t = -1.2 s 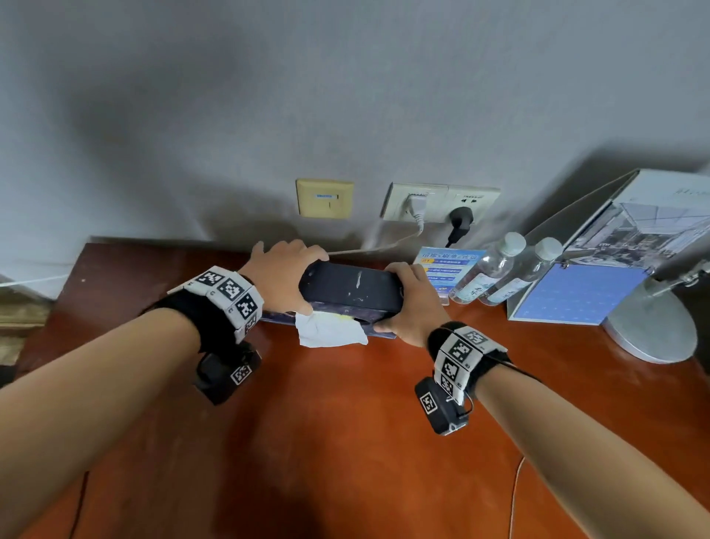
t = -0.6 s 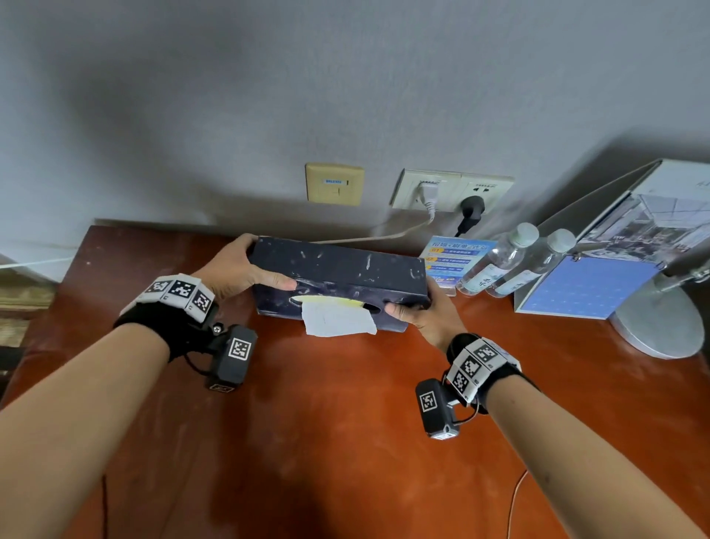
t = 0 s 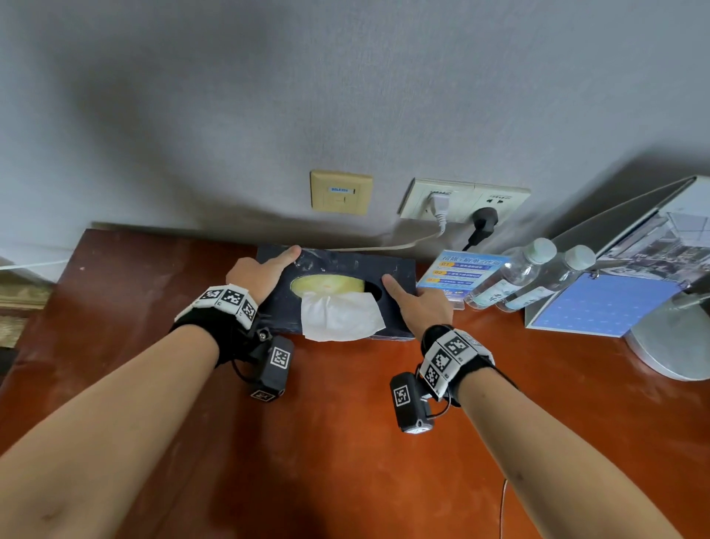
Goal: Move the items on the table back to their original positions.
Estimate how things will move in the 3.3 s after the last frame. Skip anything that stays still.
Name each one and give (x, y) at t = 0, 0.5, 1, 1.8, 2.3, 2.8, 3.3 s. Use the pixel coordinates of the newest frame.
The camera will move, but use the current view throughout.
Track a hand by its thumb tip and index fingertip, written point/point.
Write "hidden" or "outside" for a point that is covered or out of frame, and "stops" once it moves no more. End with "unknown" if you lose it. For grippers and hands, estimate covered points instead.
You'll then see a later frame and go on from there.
dark tissue box: (336, 292) (341, 290) (344, 279) (345, 266) (356, 268) (347, 267) (350, 272)
left hand: (297, 247)/(261, 272) (300, 249)/(260, 266) (305, 267)/(281, 277) (304, 254)/(281, 266) (327, 243)/(289, 224) (352, 254)/(328, 234) (348, 268)/(322, 246)
right hand: (388, 272)/(397, 298) (394, 274)/(406, 292) (397, 283)/(404, 304) (403, 268)/(408, 302) (427, 241)/(442, 212) (455, 245)/(448, 244) (450, 254)/(448, 254)

